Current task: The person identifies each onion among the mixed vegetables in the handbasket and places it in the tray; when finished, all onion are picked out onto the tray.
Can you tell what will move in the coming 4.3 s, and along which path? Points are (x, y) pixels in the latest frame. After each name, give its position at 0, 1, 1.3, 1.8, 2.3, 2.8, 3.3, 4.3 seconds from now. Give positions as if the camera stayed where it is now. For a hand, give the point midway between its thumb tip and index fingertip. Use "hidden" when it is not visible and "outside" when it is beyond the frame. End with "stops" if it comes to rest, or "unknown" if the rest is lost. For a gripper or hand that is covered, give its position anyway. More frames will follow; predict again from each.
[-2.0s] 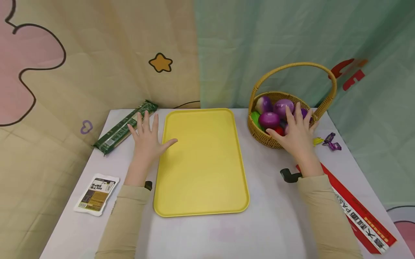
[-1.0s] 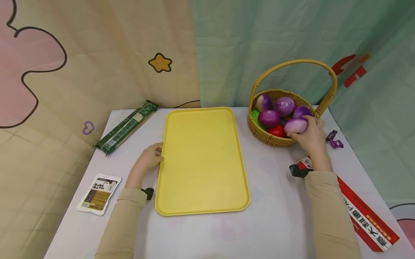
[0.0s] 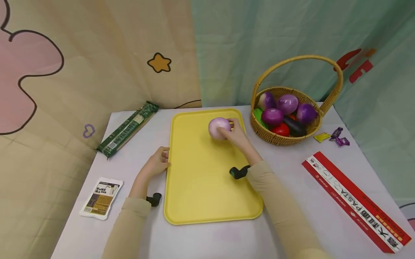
pale lilac onion: (219, 128) (194, 130) stops
small magenta onion: (272, 117) (272, 117) (272, 117) (272, 117) (272, 117) (273, 116) (233, 119) (216, 127)
right hand: (222, 123) (198, 128) (220, 119) (278, 104) (273, 114) (273, 113) (235, 119) (221, 125)

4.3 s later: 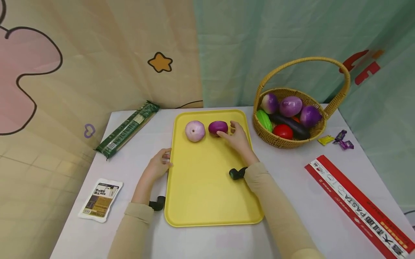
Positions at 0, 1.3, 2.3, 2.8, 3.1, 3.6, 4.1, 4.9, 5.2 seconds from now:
glossy mauve onion: (290, 106) (291, 104) (273, 109) (236, 136) stops
right hand: (223, 126) (289, 100) (273, 104) (236, 131) (236, 132) (238, 131) (262, 107) (272, 100) (272, 99)

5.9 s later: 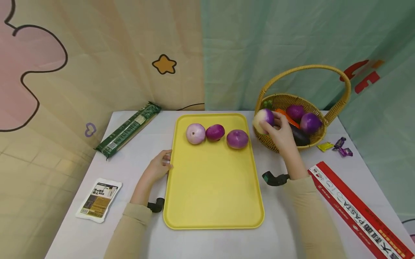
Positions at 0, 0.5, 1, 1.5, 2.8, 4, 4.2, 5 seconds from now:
purple and cream onion: (264, 121) (212, 152) (199, 160) (195, 165) stops
large violet and white onion: (311, 123) (311, 123) (311, 123) (311, 123) (311, 123) (309, 121) (309, 120) (303, 119)
right hand: (267, 116) (212, 149) (196, 156) (191, 166) (197, 160) (310, 110) (307, 113) (303, 112)

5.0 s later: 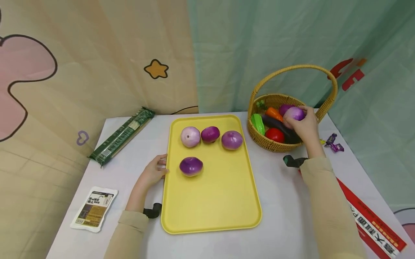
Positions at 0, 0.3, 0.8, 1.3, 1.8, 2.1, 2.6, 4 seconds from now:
large violet and white onion: (294, 117) (259, 128) (217, 158) (214, 160) stops
right hand: (294, 111) (261, 122) (215, 152) (215, 155) (245, 123) (284, 94) (294, 102) (291, 99)

